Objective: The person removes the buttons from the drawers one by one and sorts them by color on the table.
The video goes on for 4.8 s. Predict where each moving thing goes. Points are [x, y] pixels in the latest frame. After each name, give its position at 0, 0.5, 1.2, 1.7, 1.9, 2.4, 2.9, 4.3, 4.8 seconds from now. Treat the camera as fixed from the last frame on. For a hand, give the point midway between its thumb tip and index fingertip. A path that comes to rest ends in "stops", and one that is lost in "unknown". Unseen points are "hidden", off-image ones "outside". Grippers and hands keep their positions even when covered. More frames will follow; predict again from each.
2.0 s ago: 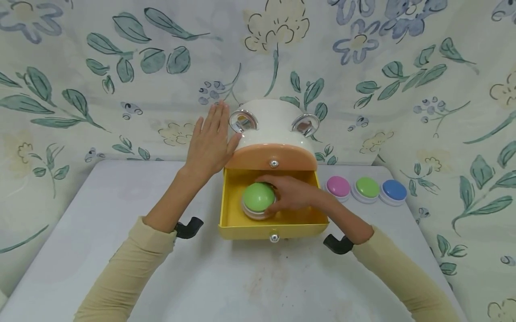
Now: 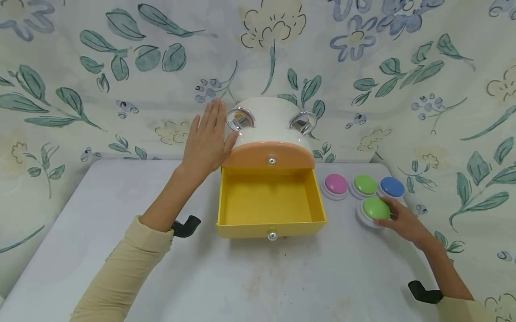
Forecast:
yellow drawer: [272, 206] [272, 206] [272, 206] [272, 206] [272, 206] [272, 206] [271, 204] [267, 176] [268, 176]
right hand: [361, 208] [360, 208] [353, 204] [310, 225] [283, 242] [262, 241] [259, 236] [255, 181] [254, 188]

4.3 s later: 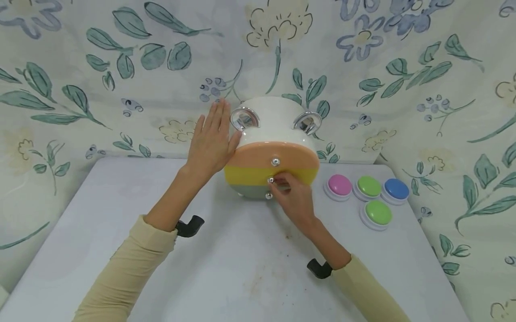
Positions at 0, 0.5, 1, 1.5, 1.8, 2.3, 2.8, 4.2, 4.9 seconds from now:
gray-green drawer: [266, 191] [266, 191] [266, 191] [268, 192] [268, 192] [269, 200] [270, 212] stops
right hand: [258, 181] [258, 188] [254, 197] [254, 195] [254, 197] [253, 216] [255, 237] [273, 237] [267, 204]

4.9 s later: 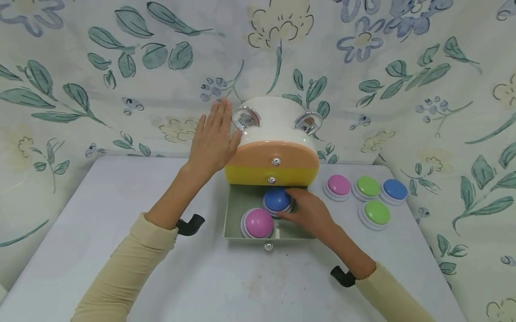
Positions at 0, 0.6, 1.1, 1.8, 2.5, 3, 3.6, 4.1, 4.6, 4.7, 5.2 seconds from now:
blue push button: [277, 201] [276, 201] [285, 203] [364, 202] [410, 210] [410, 217] stops
right hand: [267, 203] [263, 200] [273, 202] [351, 201] [398, 208] [399, 214] [394, 210] [354, 197] [293, 208] [284, 211] [258, 218]

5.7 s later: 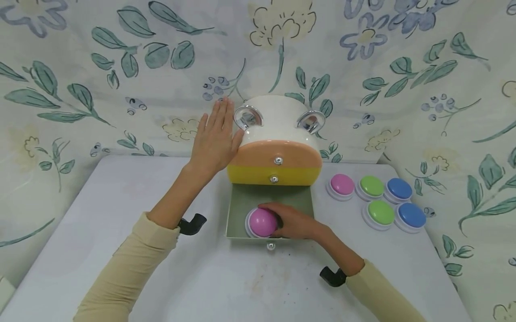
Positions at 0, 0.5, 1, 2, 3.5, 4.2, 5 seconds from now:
pink push button: [262, 223] [278, 212] [316, 204] [346, 210] stops
right hand: [251, 221] [266, 211] [305, 203] [335, 208] [331, 208] [269, 256] [263, 242]

